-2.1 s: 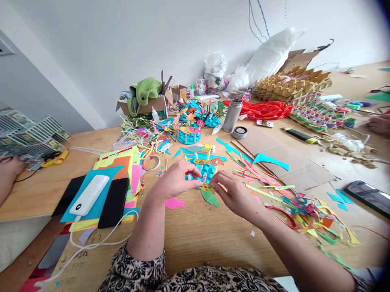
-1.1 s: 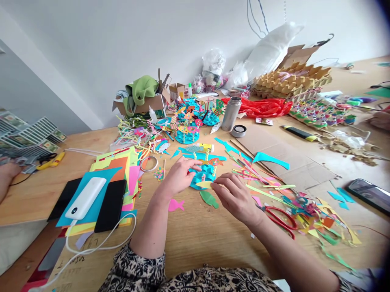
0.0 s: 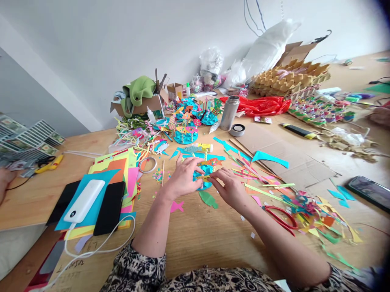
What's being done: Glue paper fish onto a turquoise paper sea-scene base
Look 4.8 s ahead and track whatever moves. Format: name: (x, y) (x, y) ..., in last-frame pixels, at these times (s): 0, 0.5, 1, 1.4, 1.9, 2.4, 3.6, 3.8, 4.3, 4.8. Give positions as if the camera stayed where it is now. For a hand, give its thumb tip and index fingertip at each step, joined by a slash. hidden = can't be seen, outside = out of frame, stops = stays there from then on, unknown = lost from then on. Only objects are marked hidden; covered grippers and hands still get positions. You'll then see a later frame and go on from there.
left hand: (200, 179)/(207, 162) (198, 177)/(204, 162) (198, 176)/(206, 163) (200, 176)/(207, 163) (198, 176)/(206, 163) (197, 177)/(205, 168) (201, 174)/(207, 164) (203, 170)/(206, 163) stops
right hand: (210, 178)/(209, 180) (207, 178)/(207, 180) (207, 177)/(206, 179) (206, 177)/(205, 179) (205, 178)/(204, 175) (207, 177)/(203, 175) (204, 179)/(204, 169) stops

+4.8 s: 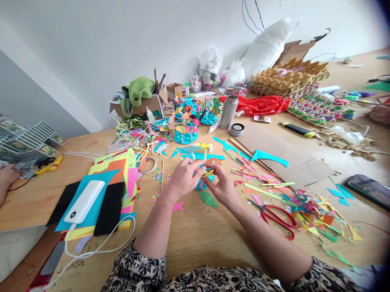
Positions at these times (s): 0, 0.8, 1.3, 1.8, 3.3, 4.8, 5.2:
pink paper fish with blue stripes: (177, 207) (177, 207) (177, 207) (177, 207) (168, 208) (193, 205) (193, 205)
left hand: (205, 168)/(207, 161) (197, 162)/(200, 156) (177, 152)/(178, 143) (138, 155)/(132, 140) (148, 156)/(142, 140) (176, 171)/(178, 159) (178, 172)/(181, 160)
right hand: (204, 177)/(204, 168) (204, 178)/(205, 168) (214, 171)/(214, 162) (183, 213)/(179, 211) (176, 214)/(178, 215) (208, 198)/(209, 199) (208, 204)/(211, 204)

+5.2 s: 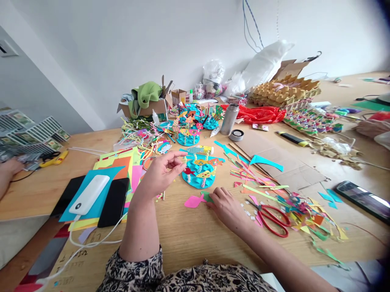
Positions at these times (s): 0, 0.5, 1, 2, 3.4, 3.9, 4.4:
green paper fish with red and yellow stripes: (208, 197) (216, 192) (216, 191) (201, 162) (210, 153) stops
left hand: (187, 166)/(189, 156) (186, 164)/(189, 156) (207, 176)/(206, 169) (198, 159)/(194, 163) (200, 147)/(208, 146) (203, 148)/(209, 150) (206, 155)/(208, 152)
right hand: (209, 202)/(212, 202) (225, 195)/(223, 198) (218, 185)/(219, 194) (217, 147)/(208, 159) (214, 153)/(212, 153) stops

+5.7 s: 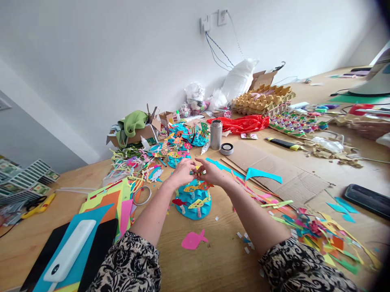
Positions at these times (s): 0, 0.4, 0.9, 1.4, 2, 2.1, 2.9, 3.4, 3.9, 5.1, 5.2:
pink paper fish with blue stripes: (193, 241) (193, 241) (193, 241) (193, 241) (193, 241) (193, 241) (193, 241) (193, 241) (194, 241) (180, 216) (180, 212)
left hand: (196, 176)/(196, 176) (195, 176)/(197, 175) (195, 175)/(196, 174) (195, 175)/(197, 175) (195, 175)/(196, 173) (195, 175)/(196, 174) (198, 170)/(197, 169) (172, 184)/(171, 181) (185, 253)/(187, 246) (171, 221)/(174, 223) (172, 216)/(175, 219)
right hand: (197, 179)/(192, 160) (198, 179)/(192, 164) (197, 178)/(193, 164) (197, 179)/(193, 164) (196, 178)/(193, 163) (197, 178)/(193, 163) (199, 180)/(194, 165) (218, 143)/(221, 141) (221, 145)/(222, 144) (183, 210)/(186, 215) (184, 206)/(181, 205)

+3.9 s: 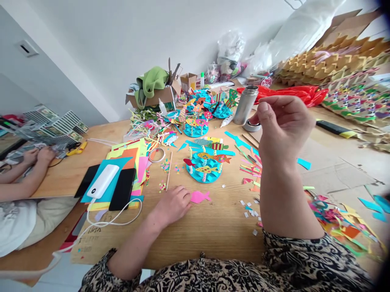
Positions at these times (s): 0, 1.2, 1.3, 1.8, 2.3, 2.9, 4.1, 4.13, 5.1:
pink paper fish with blue stripes: (199, 197) (192, 174) (193, 170) (193, 142) (189, 151) (188, 152) (192, 149) stops
left hand: (190, 203)/(192, 200) (184, 176)/(186, 178) (184, 172)/(187, 175) (169, 135)/(174, 134) (178, 133)/(186, 142) (182, 146)/(190, 145) (192, 150)/(193, 148) stops
right hand: (259, 105)/(261, 105) (197, 169)/(198, 174) (198, 166)/(195, 165) (199, 139)/(198, 142) (195, 149)/(193, 152) (194, 151)/(192, 152) (196, 147)/(194, 150) stops

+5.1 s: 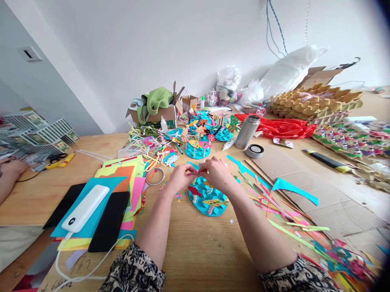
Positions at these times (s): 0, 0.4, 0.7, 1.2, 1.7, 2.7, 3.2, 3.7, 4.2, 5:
right hand: (202, 172)/(199, 175) (202, 172)/(200, 174) (202, 172)/(199, 175) (202, 172)/(199, 175) (202, 172)/(200, 175) (202, 172)/(200, 175) (202, 172)/(200, 175) (201, 172)/(200, 175) (205, 160)/(205, 161) (225, 147)/(221, 151)

